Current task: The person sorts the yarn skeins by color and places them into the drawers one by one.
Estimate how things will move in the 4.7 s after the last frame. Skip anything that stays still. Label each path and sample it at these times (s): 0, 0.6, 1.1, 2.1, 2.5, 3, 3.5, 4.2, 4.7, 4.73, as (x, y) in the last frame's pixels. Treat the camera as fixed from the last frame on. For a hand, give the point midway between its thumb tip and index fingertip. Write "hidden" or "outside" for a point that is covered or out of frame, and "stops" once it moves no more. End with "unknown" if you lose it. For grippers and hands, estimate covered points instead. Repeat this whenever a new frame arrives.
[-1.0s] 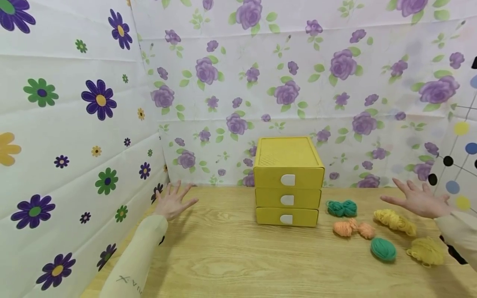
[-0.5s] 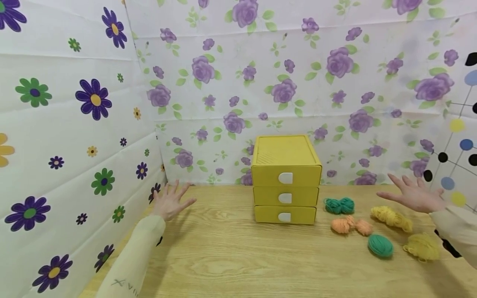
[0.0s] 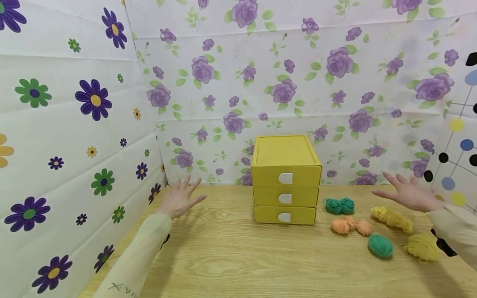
left hand: (201, 186) (211, 177) (219, 166) (244, 155) (247, 154) (251, 152) stops
right hand: (373, 181) (361, 173) (350, 170) (316, 174) (304, 176) (295, 178) (292, 178) stops

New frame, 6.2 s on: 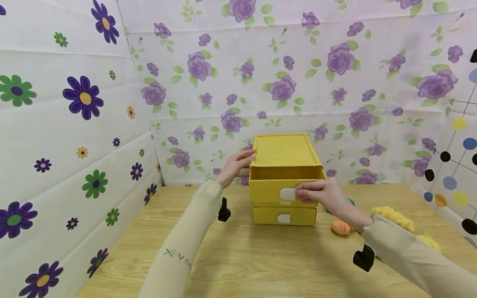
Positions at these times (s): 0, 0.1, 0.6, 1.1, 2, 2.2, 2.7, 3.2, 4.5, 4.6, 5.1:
larger orange yarn skein: (341, 227) (341, 227) (341, 227) (341, 227) (341, 227) (341, 227) (341, 227) (341, 227) (339, 219) (339, 216) (341, 202)
right hand: (294, 190) (293, 191) (294, 192) (304, 187) (341, 169) (342, 175) (333, 201) (331, 215) (329, 215) (330, 212) (332, 198)

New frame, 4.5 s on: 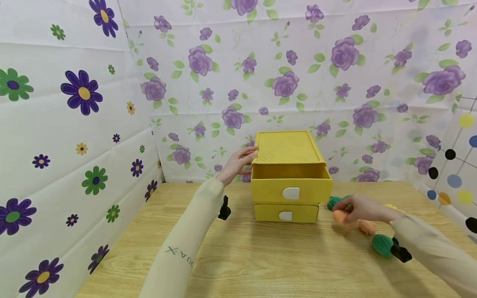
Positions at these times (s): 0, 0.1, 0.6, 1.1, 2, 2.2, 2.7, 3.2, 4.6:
larger orange yarn skein: (343, 218) (343, 215) (345, 201) (345, 186) (337, 163) (328, 161) (304, 160) (284, 160) (275, 177)
right hand: (332, 214) (332, 210) (335, 196) (337, 184) (328, 159) (319, 156) (295, 157) (275, 157) (270, 155)

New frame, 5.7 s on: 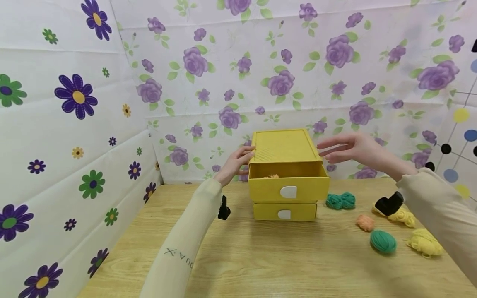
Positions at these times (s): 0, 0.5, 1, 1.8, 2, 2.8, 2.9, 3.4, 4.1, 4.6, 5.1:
small orange yarn skein: (365, 223) (365, 223) (365, 223) (365, 223) (365, 223) (365, 223) (365, 223) (363, 213) (357, 194) (351, 179) (344, 166)
right hand: (318, 151) (342, 168) (353, 190) (359, 211) (358, 214) (355, 219) (355, 219) (354, 208) (351, 189) (345, 173) (338, 160)

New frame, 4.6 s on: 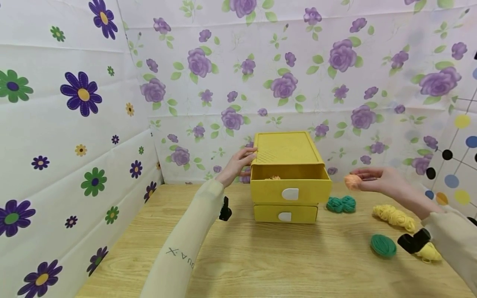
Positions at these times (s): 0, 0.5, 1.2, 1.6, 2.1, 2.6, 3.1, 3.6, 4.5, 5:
small orange yarn skein: (353, 182) (347, 168) (317, 164) (303, 166) (303, 178) hidden hidden hidden hidden hidden
right hand: (347, 176) (340, 163) (310, 159) (298, 161) (298, 159) (301, 159) (304, 169) (301, 184) (294, 191) (293, 186)

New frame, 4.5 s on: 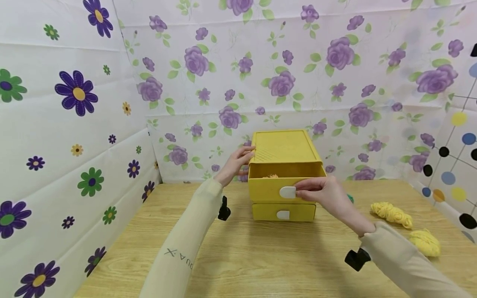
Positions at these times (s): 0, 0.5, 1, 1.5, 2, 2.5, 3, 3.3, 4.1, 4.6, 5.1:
yellow top drawer with white tab: (288, 189) (287, 183) (286, 176) stops
yellow middle drawer with white tab: hidden (284, 195) (284, 195) (284, 195) (284, 195) (284, 195) (284, 194) (284, 194) (285, 200) (285, 206) (287, 211)
right hand: (292, 189) (290, 184) (288, 176) (288, 174) (289, 178) (290, 192) (287, 194) (287, 194) (288, 199) (289, 207) (291, 213)

